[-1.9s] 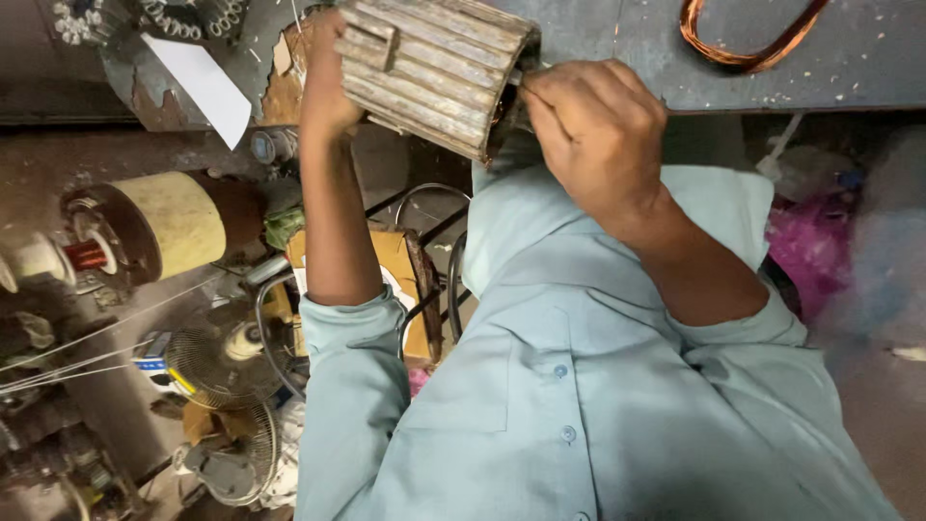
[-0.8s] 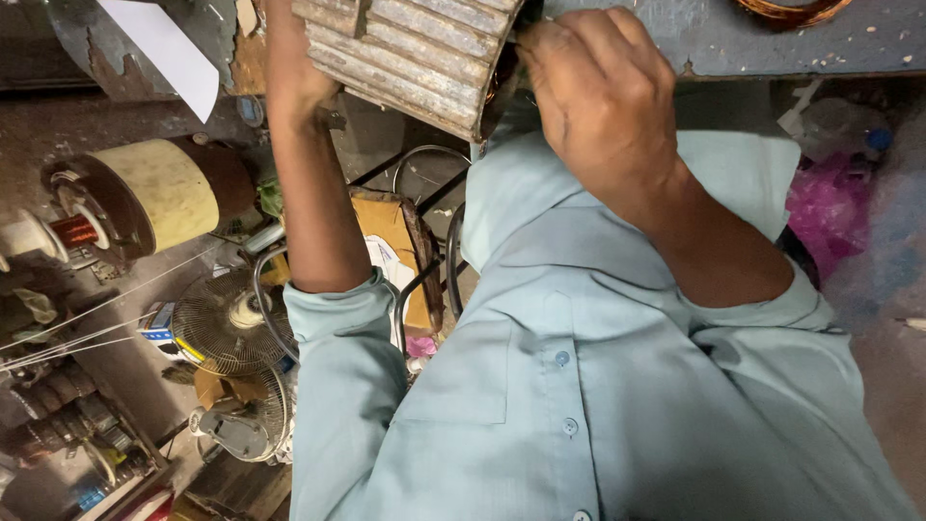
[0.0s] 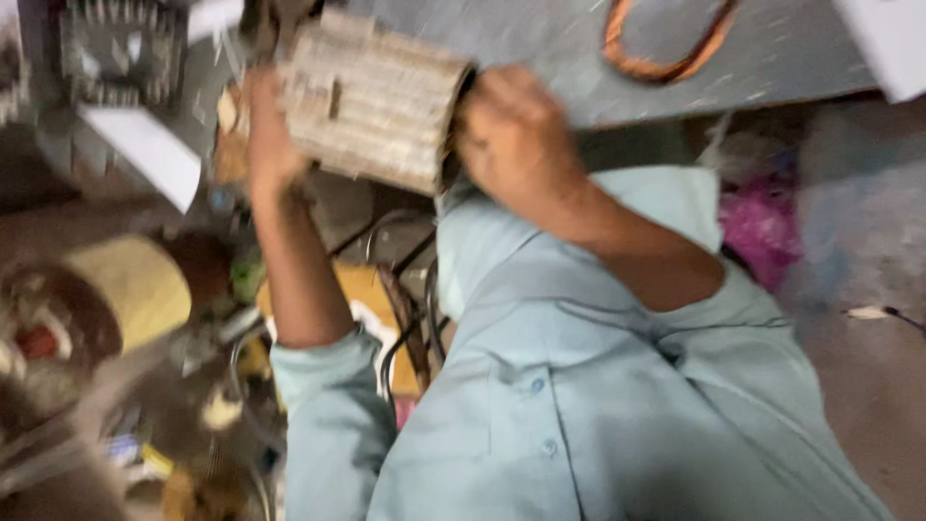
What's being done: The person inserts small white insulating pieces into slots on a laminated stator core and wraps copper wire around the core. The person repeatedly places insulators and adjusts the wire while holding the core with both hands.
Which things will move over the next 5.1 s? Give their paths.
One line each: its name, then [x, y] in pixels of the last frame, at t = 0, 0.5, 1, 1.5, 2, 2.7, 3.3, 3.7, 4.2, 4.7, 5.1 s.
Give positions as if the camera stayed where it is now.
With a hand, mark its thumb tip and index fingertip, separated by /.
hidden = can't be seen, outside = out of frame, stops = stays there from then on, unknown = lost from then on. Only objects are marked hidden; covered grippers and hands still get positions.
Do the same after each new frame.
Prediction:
ribbed metal stator housing: [373, 104] [369, 94] [368, 84] [370, 82] [374, 81] [370, 75] [385, 73] [337, 80] [375, 11] [407, 8] [412, 11]
left hand: [325, 111]/[293, 66] [351, 68]/outside [346, 61]/outside [347, 62]/outside [347, 56]/outside [332, 56]/outside [331, 66]/[335, 20] [303, 120]/[256, 83] [350, 25]/outside [461, 120]/[453, 136] [464, 118]/[452, 148]
right hand: [461, 134]/[474, 120] [453, 111]/[454, 97] [452, 103]/[456, 89] [463, 88]/[458, 75] [460, 77]/[467, 67] [468, 80]/[474, 68] [510, 77]/[517, 65] [480, 57]/outside [494, 95]/[473, 12] [486, 110]/[464, 90] [487, 94]/[467, 62]

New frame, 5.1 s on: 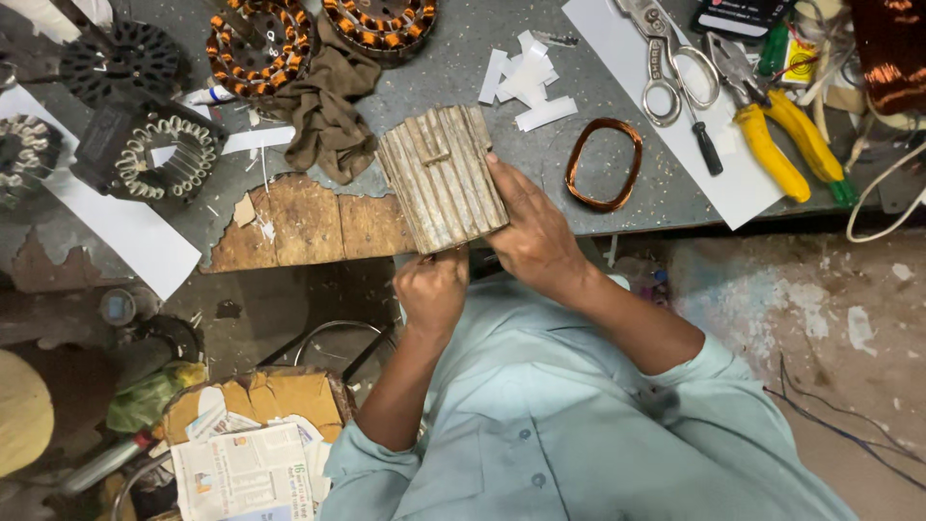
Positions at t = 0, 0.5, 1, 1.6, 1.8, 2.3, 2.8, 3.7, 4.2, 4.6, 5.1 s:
ribbed metal stator housing: [443, 178] [449, 172] [451, 166] [456, 182] [459, 187] [459, 189] [454, 181] [448, 213] [454, 198] [436, 203] [444, 198]
left hand: [460, 245]/[451, 265] [461, 249]/[458, 264] [470, 236]/[454, 268] [466, 234]/[405, 202] [459, 237]/[420, 210] [457, 228]/[418, 207] [452, 283]/[400, 223] [463, 275]/[453, 281] [466, 265]/[458, 268] [458, 273]/[457, 270] [456, 266]/[463, 248]
right hand: [490, 230]/[477, 210] [488, 230]/[486, 213] [481, 213]/[481, 186] [494, 219]/[516, 150] [483, 220]/[507, 156] [499, 212]/[511, 149] [508, 232]/[529, 177] [428, 191]/[420, 180] [430, 266]/[415, 239] [476, 273]/[474, 267] [501, 270]/[498, 255]

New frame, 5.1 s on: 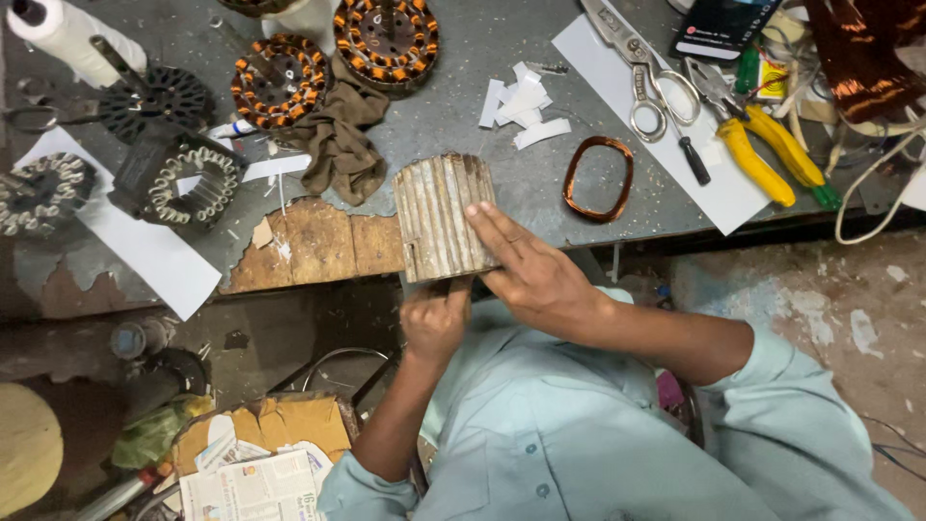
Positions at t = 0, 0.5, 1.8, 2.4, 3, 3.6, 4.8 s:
ribbed metal stator housing: [447, 217] [453, 215] [456, 205] [433, 191] [430, 238] [433, 234] [434, 230]
left hand: [460, 282]/[467, 264] [477, 275]/[473, 265] [415, 273]/[402, 244] [383, 216]/[375, 199] [389, 226]/[391, 205] [398, 225]/[399, 200] [400, 223]/[400, 189]
right hand: [504, 280]/[501, 266] [506, 277]/[491, 252] [491, 285]/[498, 271] [440, 259]/[422, 189] [530, 208]/[530, 172] [497, 223]/[486, 172] [490, 206]/[471, 178]

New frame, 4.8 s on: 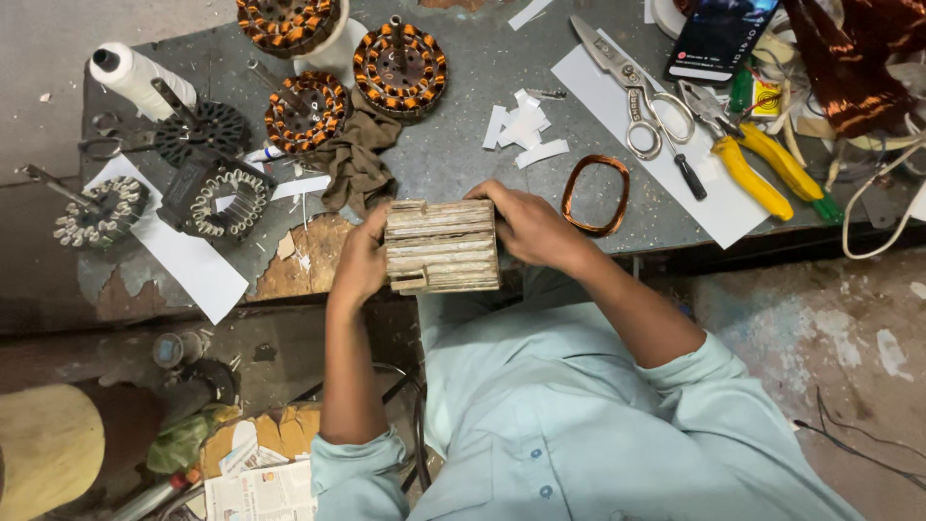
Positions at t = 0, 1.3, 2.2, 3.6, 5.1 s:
left hand: [410, 240]/[410, 208] [402, 237]/[403, 218] [404, 244]/[400, 219] [395, 245]/[398, 223] [399, 256]/[404, 235]

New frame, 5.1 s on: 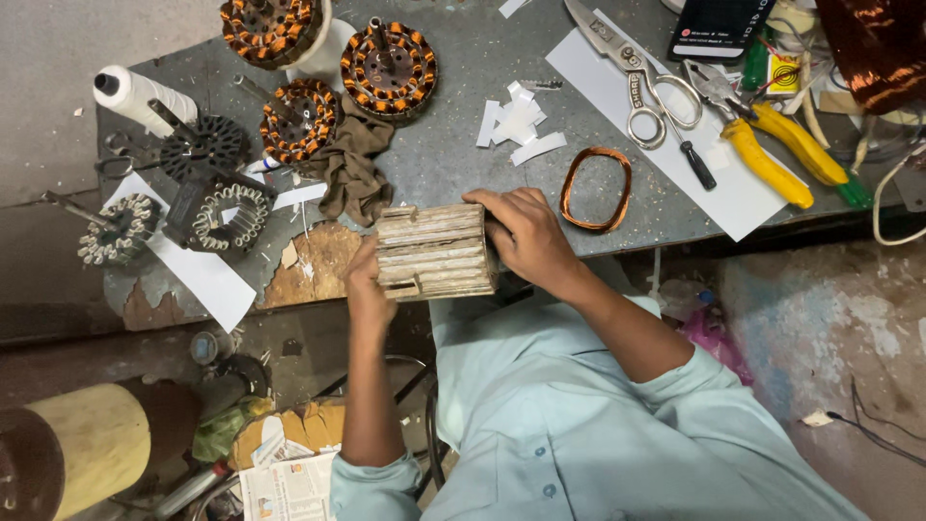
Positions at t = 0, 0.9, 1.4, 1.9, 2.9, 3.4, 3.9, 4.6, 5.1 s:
oval copper wire coil: [596, 188] [606, 188] [618, 208] [688, 232] [601, 336] [581, 346] [577, 329] [583, 349] [582, 363]
left hand: [399, 258]/[403, 238] [424, 290]/[368, 228] [359, 315]/[313, 291] [597, 349]/[601, 333] [580, 331]/[586, 309] [539, 344]/[555, 351] [527, 313]/[543, 329] [532, 328]/[547, 343] [547, 412]/[540, 372]
right hand: [489, 225]/[472, 195] [614, 159]/[617, 151] [663, 194]/[660, 179] [727, 252]/[727, 232] [637, 335]/[647, 310] [629, 323]/[619, 338] [632, 346]/[618, 346] [639, 391]/[587, 338] [669, 388]/[621, 361]

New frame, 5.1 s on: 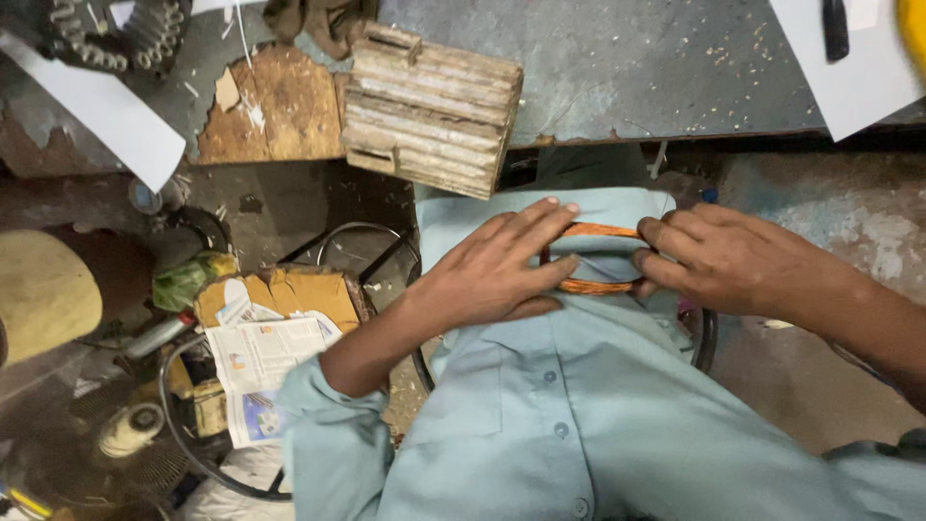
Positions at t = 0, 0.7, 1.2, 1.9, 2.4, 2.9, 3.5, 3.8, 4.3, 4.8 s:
oval copper wire coil: [596, 259] [582, 293] [620, 275] [610, 269] [612, 271] [625, 275] [703, 75] [644, 23] [578, 27] [560, 39]
left hand: [555, 313]/[556, 268] [526, 322]/[518, 303] [592, 275]/[594, 260] [607, 289]/[617, 262] [548, 292]/[548, 271] [545, 306]/[550, 276] [608, 76]/[684, 23] [605, 51]/outside [546, 40]/outside [511, 47]/outside
right hand: [688, 295]/[643, 262] [653, 323]/[638, 298] [666, 299]/[642, 281] [673, 286]/[665, 266] [674, 292]/[677, 265] [688, 302]/[697, 270] [728, 108]/[769, 94] [614, 69]/[644, 31] [532, 65]/[563, 28] [544, 70]/[555, 46]

